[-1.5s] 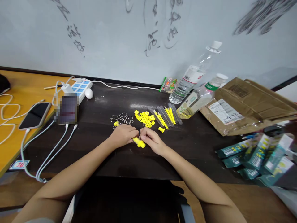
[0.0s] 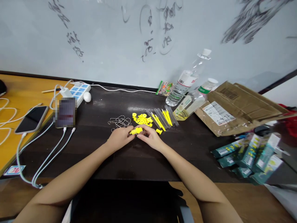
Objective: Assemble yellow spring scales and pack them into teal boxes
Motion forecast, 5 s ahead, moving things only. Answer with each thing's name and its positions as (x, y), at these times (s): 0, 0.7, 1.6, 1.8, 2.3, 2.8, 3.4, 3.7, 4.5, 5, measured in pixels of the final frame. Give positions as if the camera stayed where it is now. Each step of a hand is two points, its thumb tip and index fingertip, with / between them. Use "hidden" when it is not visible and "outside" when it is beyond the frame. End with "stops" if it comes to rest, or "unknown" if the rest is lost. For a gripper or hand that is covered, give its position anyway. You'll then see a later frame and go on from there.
yellow spring scale: (133, 132) (145, 130) (147, 127) (148, 128) (149, 125) (149, 124) (155, 122) (156, 122) (148, 127) (134, 132)
left hand: (133, 135)/(131, 136) (143, 140)/(147, 135) (144, 143)/(144, 133) (143, 145)/(144, 133) (144, 144)/(144, 132) (143, 142)/(142, 132) (144, 141)/(144, 127) (145, 142)/(144, 127) (143, 141)/(144, 135) (137, 129)/(137, 126)
right hand: (137, 137)/(135, 130) (154, 117)/(148, 117) (152, 118)/(145, 120) (153, 118)/(146, 119) (158, 116)/(149, 113) (153, 118)/(143, 119) (164, 112)/(154, 115) (164, 112)/(154, 115) (154, 117)/(143, 120) (150, 122)/(149, 112)

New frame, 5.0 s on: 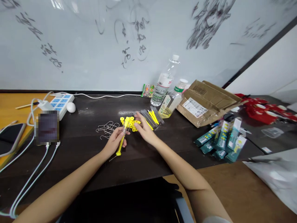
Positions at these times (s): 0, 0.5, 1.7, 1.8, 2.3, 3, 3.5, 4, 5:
yellow spring scale: (123, 137) (122, 136) (113, 131) (110, 130) (117, 133) (116, 133) (112, 131) (116, 132) (120, 137)
teal and white box: (233, 134) (235, 130) (131, 120) (131, 124) (145, 142) (141, 137) (133, 134) (135, 132) (146, 141)
left hand: (125, 133)/(126, 131) (125, 133)/(125, 129) (115, 132)/(115, 124) (114, 131)/(112, 125) (122, 134)/(121, 129) (124, 134)/(122, 132) (119, 129)/(118, 130) (124, 134)/(122, 129) (129, 141)/(127, 139)
right hand: (136, 125)/(135, 115) (223, 128)/(232, 129) (136, 126)/(138, 117) (136, 128)/(138, 120) (140, 134)/(135, 135) (137, 139)/(134, 129) (137, 138)/(132, 129) (137, 137)/(132, 128) (129, 144)/(127, 134)

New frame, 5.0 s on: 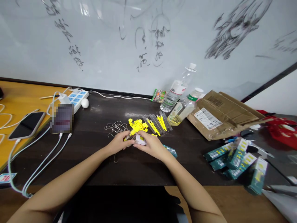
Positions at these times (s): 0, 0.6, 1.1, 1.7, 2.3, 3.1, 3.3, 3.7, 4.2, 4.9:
yellow spring scale: (127, 137) (131, 136) (132, 139) (133, 135) (134, 136) (135, 136) (137, 134) (136, 135) (136, 137) (144, 118)
teal and white box: (154, 145) (160, 143) (161, 144) (160, 146) (158, 147) (159, 147) (160, 144) (160, 146) (158, 147) (144, 138)
left hand: (135, 142)/(133, 140) (129, 138)/(129, 134) (130, 141)/(132, 138) (131, 138)/(128, 129) (130, 134)/(128, 125) (129, 132)/(130, 131) (129, 132)/(130, 130) (129, 130)/(127, 132) (131, 137)/(132, 130) (137, 110)/(142, 107)
right hand: (135, 146)/(135, 135) (141, 141)/(142, 135) (139, 145)/(140, 139) (140, 143)/(140, 138) (138, 144)/(141, 141) (140, 143)/(142, 141) (141, 142)/(143, 138) (140, 144)/(142, 140) (138, 144)/(139, 137) (136, 124)/(141, 118)

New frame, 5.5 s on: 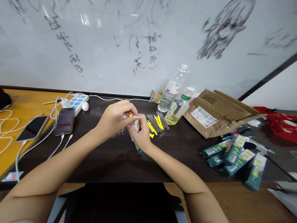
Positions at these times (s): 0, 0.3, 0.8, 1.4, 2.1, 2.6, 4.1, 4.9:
teal and white box: (137, 136) (136, 136) (137, 138) (136, 138) (139, 138) (138, 139) (131, 148) (136, 132)
left hand: (139, 117)/(136, 118) (137, 119)/(135, 121) (130, 111)/(130, 115) (132, 115)/(127, 119) (133, 120)/(139, 115) (134, 117)/(138, 117) (132, 132)/(131, 122) (121, 121)/(118, 124)
right hand: (127, 125)/(133, 120) (125, 127)/(130, 120) (125, 128)/(134, 122) (124, 128)/(132, 123) (128, 128)/(135, 119) (127, 130)/(133, 121) (132, 129)/(134, 123) (136, 137)/(131, 125)

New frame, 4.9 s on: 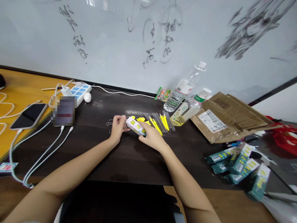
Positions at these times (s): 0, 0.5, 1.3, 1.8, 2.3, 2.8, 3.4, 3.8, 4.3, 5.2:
teal and white box: (142, 131) (156, 143) (157, 140) (157, 139) (157, 139) (158, 140) (157, 141) (157, 142) (138, 128) (126, 125)
left hand: (127, 117)/(123, 120) (137, 126)/(132, 127) (135, 126)/(133, 124) (131, 124)/(132, 127) (138, 127)/(135, 131) (138, 128)/(134, 131) (138, 130)/(135, 133) (139, 134)/(140, 132) (125, 116)/(124, 116) (118, 110)/(113, 106)
right hand: (141, 136)/(136, 122) (134, 133)/(135, 126) (137, 132)/(136, 129) (138, 131)/(138, 127) (138, 134)/(138, 127) (138, 135)/(137, 126) (137, 135)/(136, 126) (139, 135)/(135, 123) (136, 134)/(137, 121) (140, 127)/(129, 129)

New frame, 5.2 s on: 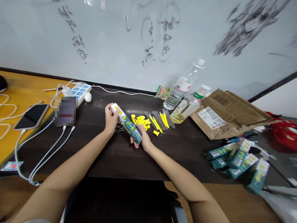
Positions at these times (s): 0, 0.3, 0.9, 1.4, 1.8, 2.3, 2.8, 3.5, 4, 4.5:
teal and white box: (127, 123) (121, 124) (126, 119) (236, 95) (137, 102) (133, 97) (134, 95) (134, 99) stops
left hand: (118, 109)/(114, 104) (115, 108)/(110, 103) (120, 109)/(111, 100) (130, 119)/(132, 113) (131, 121)/(133, 122) (131, 121)/(133, 123) (131, 121)/(133, 121) (129, 120)/(132, 120) (124, 119)/(127, 119) (126, 122)/(127, 123)
right hand: (141, 124)/(130, 127) (133, 148)/(127, 125) (129, 140)/(130, 123) (191, 115)/(205, 111) (147, 105)/(147, 100) (149, 104)/(144, 98) (145, 100)/(144, 96) (147, 105)/(145, 103) (162, 116)/(158, 115) (161, 117)/(158, 117)

